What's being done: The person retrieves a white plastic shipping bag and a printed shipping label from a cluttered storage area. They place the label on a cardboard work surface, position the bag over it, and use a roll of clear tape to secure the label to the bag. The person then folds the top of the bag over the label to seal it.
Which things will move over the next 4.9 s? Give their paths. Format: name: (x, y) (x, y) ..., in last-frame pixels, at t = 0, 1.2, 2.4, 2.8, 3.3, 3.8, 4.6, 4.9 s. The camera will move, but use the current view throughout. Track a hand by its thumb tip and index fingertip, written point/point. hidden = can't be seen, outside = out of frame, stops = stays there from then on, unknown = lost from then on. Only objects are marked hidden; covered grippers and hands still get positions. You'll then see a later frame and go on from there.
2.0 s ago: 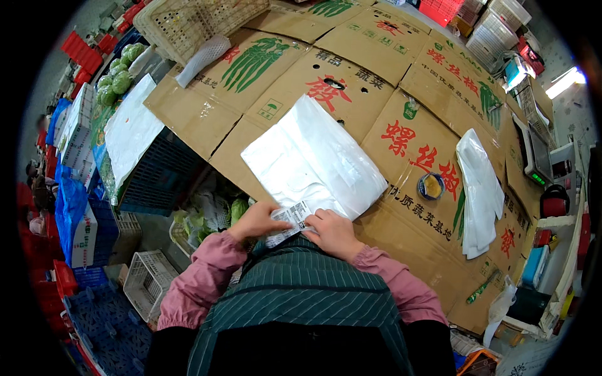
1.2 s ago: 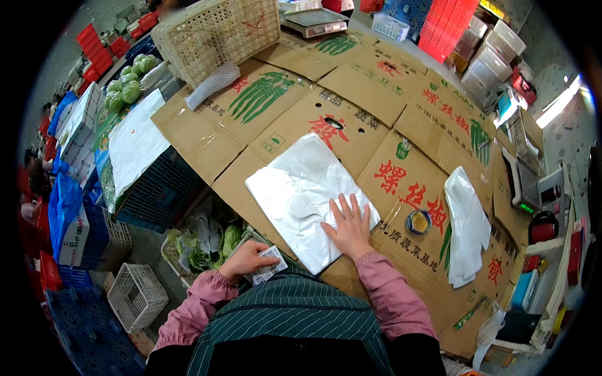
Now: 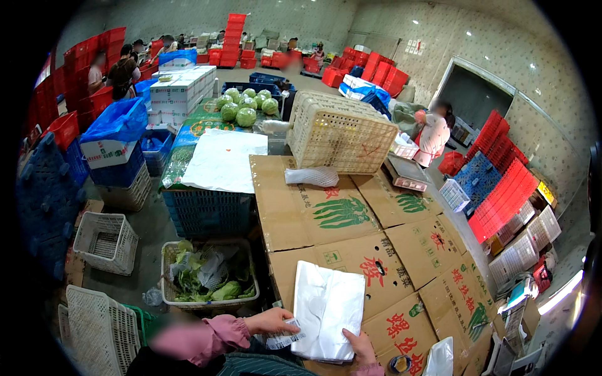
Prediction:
wide stack of white plastic bags: (328, 311) (256, 139) (222, 145) stops
bunch of printed labels: (284, 334) (250, 328) (268, 326) (276, 335) (287, 339) (288, 339) (268, 337) (273, 319)
narrow stack of white plastic bags: (439, 359) (439, 359) (436, 374) (437, 368) (435, 364) (484, 330) (317, 317) (317, 313)
left hand: (298, 331)/(296, 331) (257, 324)/(259, 325) (275, 323)/(280, 323) (282, 331)/(283, 330) (296, 338)/(298, 335) (297, 339)/(296, 335) (276, 333)/(279, 333) (281, 315)/(283, 315)
right hand: (343, 331)/(345, 325) (260, 147)/(245, 154) outside (433, 375)/(448, 367) (448, 369)/(454, 362) (401, 334)/(405, 319) (345, 323)/(361, 309) (295, 347)/(309, 328)

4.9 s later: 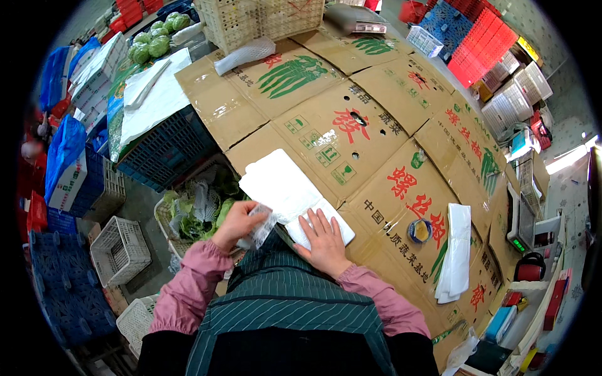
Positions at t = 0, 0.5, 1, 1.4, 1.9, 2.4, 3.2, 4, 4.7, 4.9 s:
bunch of printed labels: (261, 224) (286, 202) (284, 199) (278, 207) (299, 239) (300, 242) (303, 237) (301, 241) stops
narrow stack of white plastic bags: (294, 198) (293, 203) (296, 200) (307, 197) stops
left hand: (267, 215)/(270, 214) (293, 191)/(294, 192) (292, 185)/(294, 186) (288, 198)/(292, 196) (304, 216)/(315, 226) (295, 212)/(312, 228) (289, 217)/(301, 228) (289, 220)/(301, 230) (292, 231)/(300, 229) (297, 235)/(303, 230)
right hand: (298, 246)/(303, 218) (305, 222)/(307, 216) (331, 267)/(338, 270) (375, 277)/(378, 271) (316, 245)/(313, 242) (314, 246)/(313, 248) stops

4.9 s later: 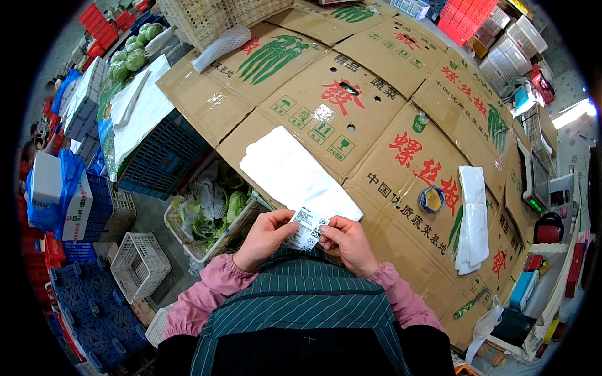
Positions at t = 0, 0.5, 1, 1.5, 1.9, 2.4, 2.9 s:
bunch of printed labels: (304, 229) (310, 222) (292, 229) (277, 242) (277, 245) (274, 241) (301, 218)
single printed label: hidden hidden (312, 213) (357, 184) stops
left hand: (297, 223)/(304, 216) (313, 209)/(302, 219) (296, 226)/(291, 223) (282, 236)/(289, 229) (284, 239)/(289, 234) (283, 232)/(286, 226) (311, 210)/(292, 212)
right hand: (322, 229)/(320, 233) (364, 214)/(363, 212) (324, 234)/(327, 225) (397, 191)/(395, 192) (439, 196)/(444, 198) (434, 196)/(441, 196) (325, 227)/(329, 222)

